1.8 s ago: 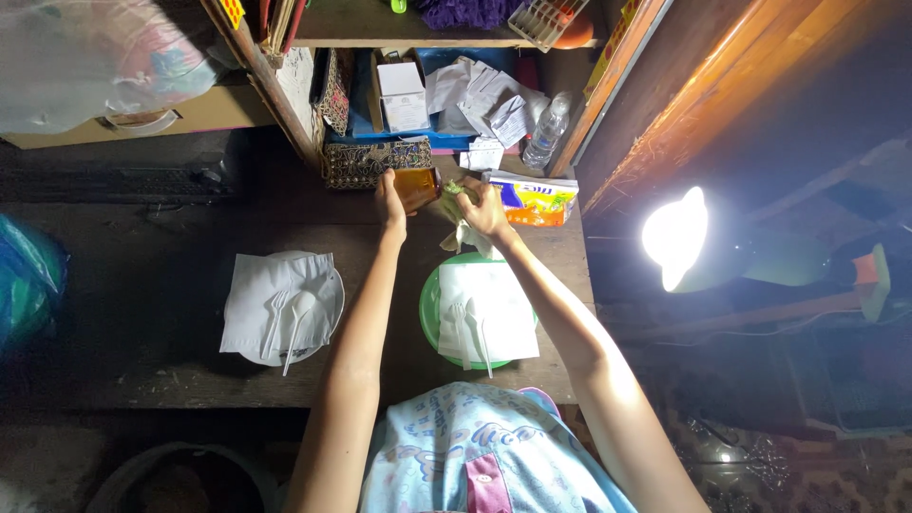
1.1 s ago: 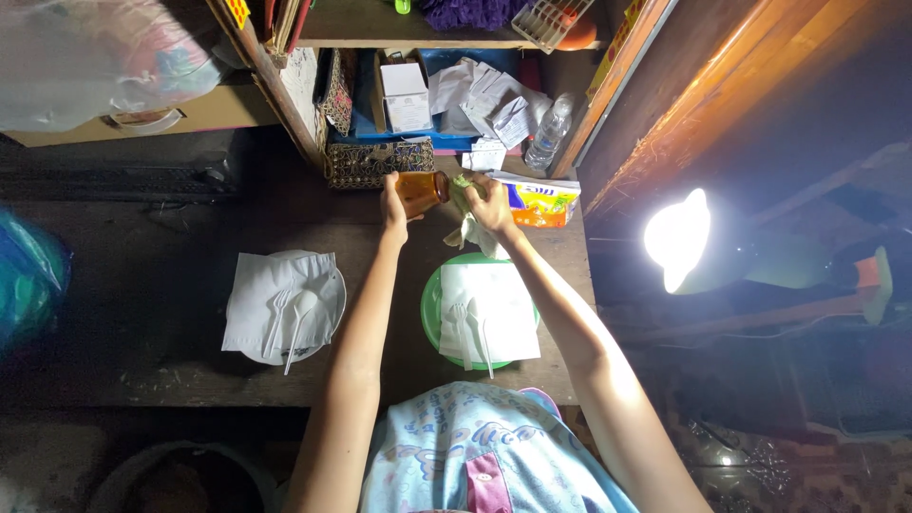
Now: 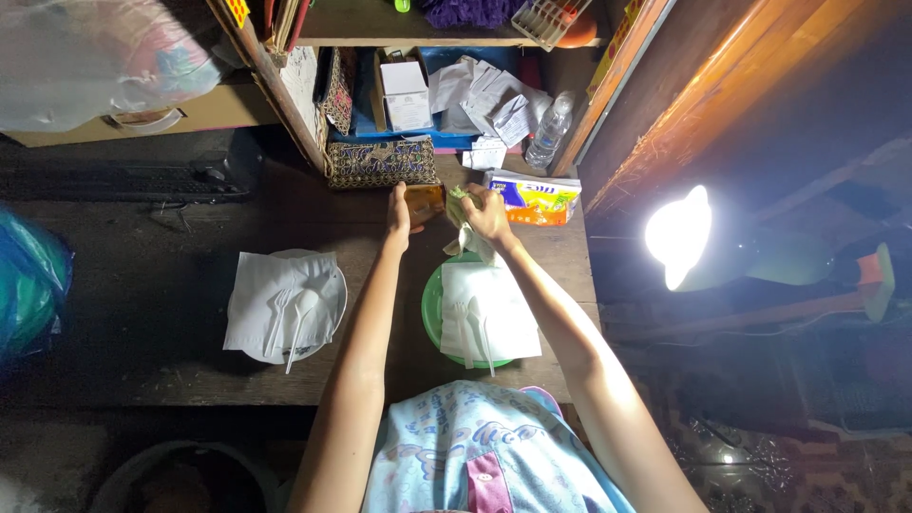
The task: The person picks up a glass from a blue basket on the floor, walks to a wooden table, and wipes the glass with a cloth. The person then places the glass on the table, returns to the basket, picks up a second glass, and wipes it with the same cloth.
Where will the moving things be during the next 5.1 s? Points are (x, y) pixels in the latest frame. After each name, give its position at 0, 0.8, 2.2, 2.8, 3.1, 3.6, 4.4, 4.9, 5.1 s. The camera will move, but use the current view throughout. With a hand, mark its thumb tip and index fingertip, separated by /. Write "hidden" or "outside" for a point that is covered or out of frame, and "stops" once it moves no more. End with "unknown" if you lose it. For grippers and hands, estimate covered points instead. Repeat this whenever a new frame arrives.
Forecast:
right hand: (463, 199)/(459, 196) (464, 202)/(461, 196) (454, 213)/(448, 208) (456, 210)/(450, 201) (458, 202)/(453, 193) (464, 202)/(458, 199) (462, 198)/(456, 191) (448, 219)/(443, 211) (448, 219)/(442, 210)

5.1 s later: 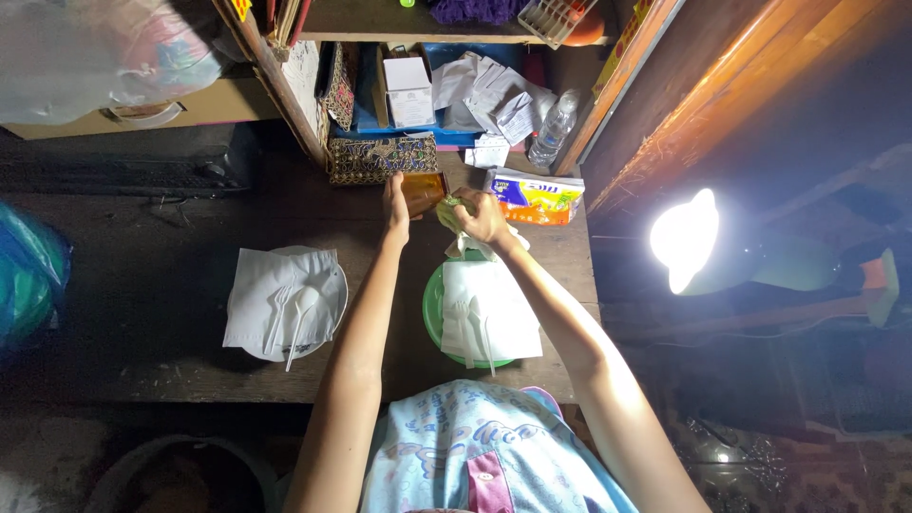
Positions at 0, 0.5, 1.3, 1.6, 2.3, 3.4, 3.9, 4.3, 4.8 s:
pale green cloth: (456, 222) (462, 216) (465, 216) (462, 218) (471, 213) (473, 215) (454, 219) (461, 211) (471, 214)
left hand: (397, 166)/(400, 171) (417, 179)/(419, 182) (398, 170)/(407, 182) (400, 172)/(404, 179) (412, 170)/(421, 181) (411, 168)/(419, 179) (402, 158)/(406, 166) (420, 171)/(421, 177) (403, 159)/(414, 170)
right hand: (457, 208)/(450, 198) (462, 193)/(455, 181) (466, 195)/(461, 192) (463, 198)/(458, 192) (473, 187)/(468, 180) (474, 191)/(468, 185) (453, 204)/(446, 196) (462, 188)/(455, 180) (473, 190)/(468, 184)

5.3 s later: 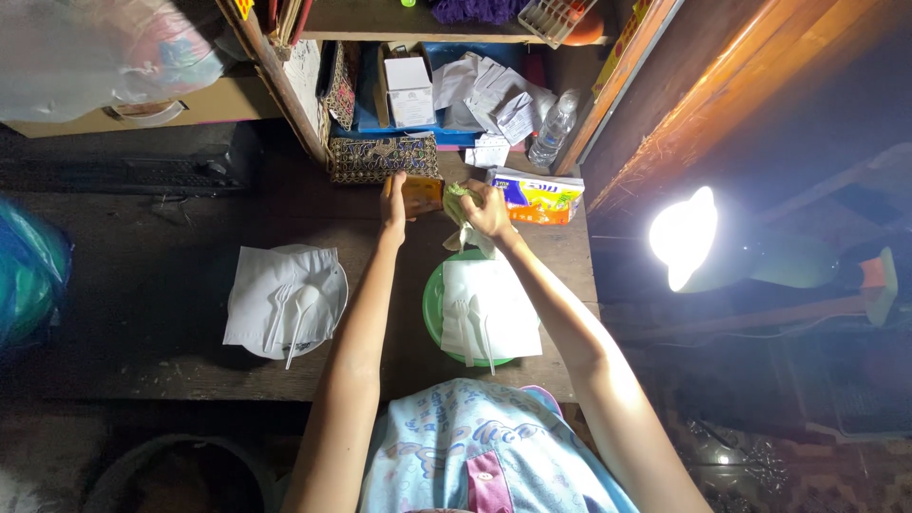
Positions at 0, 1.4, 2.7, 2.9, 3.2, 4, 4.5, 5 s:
amber drinking glass: (422, 194) (425, 199) (426, 189) (424, 192) (424, 200) (419, 200) (419, 209) (431, 226)
pale green cloth: (459, 217) (460, 216) (455, 224) (453, 225) (455, 220) (449, 237) (449, 234) (469, 236)
left hand: (402, 171)/(405, 176) (406, 176)/(410, 182) (401, 165)/(407, 172) (400, 171)/(405, 177) (406, 179)/(410, 181) (390, 181)/(400, 187) (400, 191)/(403, 191) (414, 202)/(425, 200)
right hand: (463, 197)/(457, 189) (451, 183)/(454, 180) (449, 192)/(454, 198) (448, 191)/(453, 197) (449, 183)/(453, 187) (449, 202)/(450, 208) (452, 199)/(452, 205) (475, 196)/(473, 207)

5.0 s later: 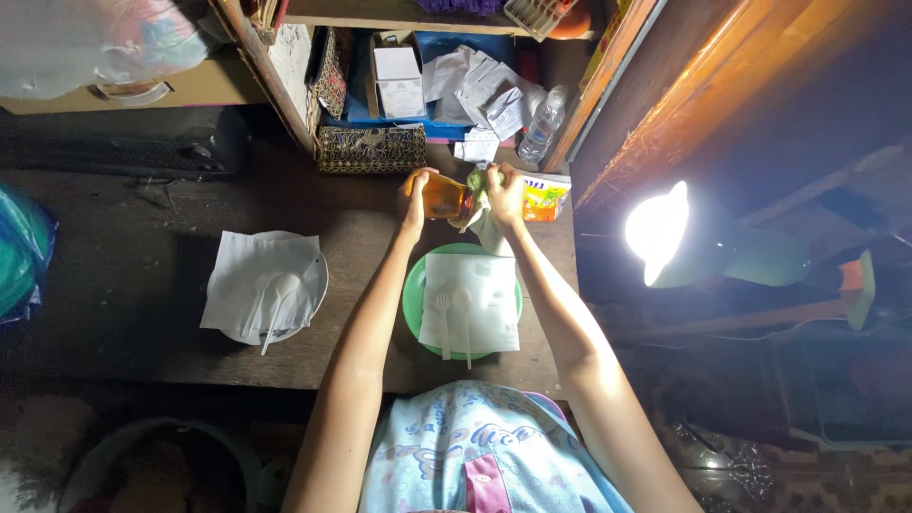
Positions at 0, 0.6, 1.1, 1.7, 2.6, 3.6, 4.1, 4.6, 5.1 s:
amber drinking glass: (442, 197) (434, 181) (441, 189) (433, 183) (443, 190) (441, 171) (442, 193) (439, 180) (443, 174)
pale green cloth: (480, 208) (464, 216) (475, 199) (472, 202) (476, 200) (468, 205) stops
left hand: (427, 170)/(438, 170) (413, 162)/(418, 164) (431, 168)/(436, 168) (403, 159)/(421, 163) (434, 169)/(437, 163) (416, 149)/(424, 156) (436, 172)/(441, 169) (417, 153)/(431, 162) (426, 151)/(426, 155)
right hand: (490, 168)/(487, 179) (470, 181)/(470, 188) (480, 154)/(479, 163) (479, 159)/(479, 170) (478, 161)/(477, 167) (470, 169)/(470, 176) (474, 158)/(476, 166) (478, 163)/(478, 173) (470, 169)/(471, 176)

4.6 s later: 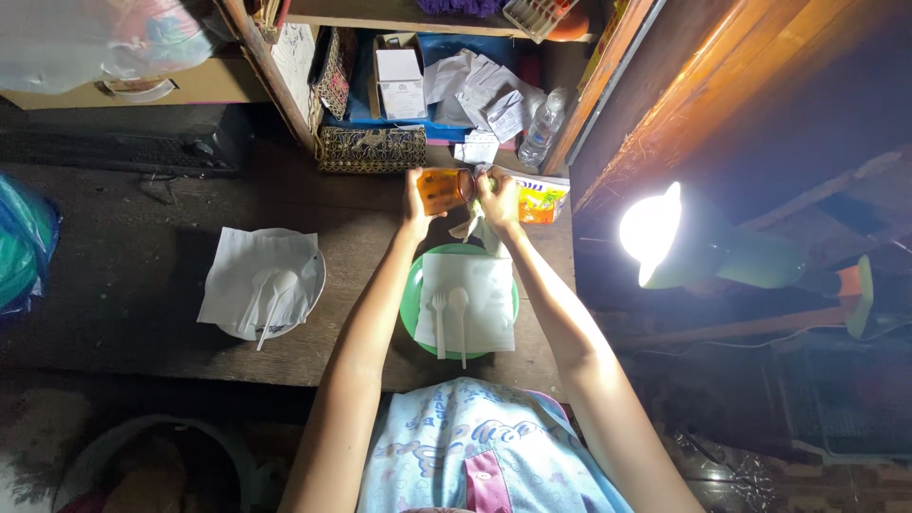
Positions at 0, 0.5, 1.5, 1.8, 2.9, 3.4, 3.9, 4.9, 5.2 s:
amber drinking glass: (442, 190) (446, 185) (432, 191) (428, 186) (439, 188) (447, 175) (455, 204) (455, 193) (449, 177)
left hand: (420, 163)/(434, 172) (429, 162)/(429, 166) (406, 168)/(420, 175) (403, 166)/(411, 174) (416, 167)/(426, 171) (446, 162)/(437, 163) (462, 196)/(462, 187) (452, 170)/(447, 176) (432, 154)/(435, 164)
right hand: (479, 173)/(479, 183) (471, 179)/(472, 185) (479, 174)/(479, 181) (469, 184)/(471, 188) (482, 178)/(482, 184) (485, 174)/(482, 185) (484, 168)/(481, 182) (500, 165)/(496, 181) (497, 168)/(492, 183)

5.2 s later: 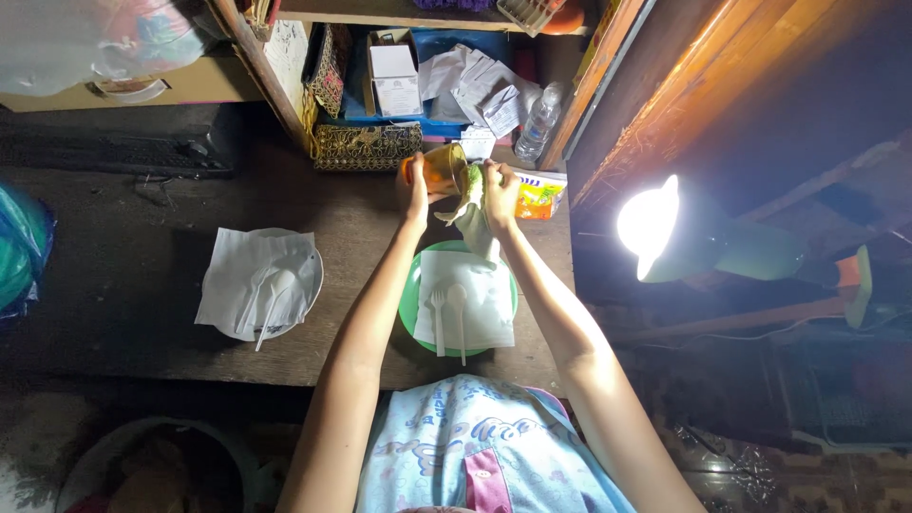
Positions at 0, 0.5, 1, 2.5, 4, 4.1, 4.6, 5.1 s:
amber drinking glass: (439, 171) (438, 170) (447, 190) (440, 189) (439, 188) (442, 190) (433, 184) (433, 181)
left hand: (422, 148)/(425, 159) (423, 155)/(415, 164) (437, 170)/(430, 172) (421, 167)/(425, 179) (414, 168)/(420, 180) (418, 169)/(422, 178) (406, 165)/(421, 176) (406, 167)/(415, 179)
right hand: (487, 162)/(482, 176) (473, 166)/(471, 177) (488, 153)/(485, 164) (480, 160)/(479, 171) (476, 161)/(475, 172) (479, 159)/(477, 170) (472, 171)/(473, 178) (464, 174)/(466, 180)

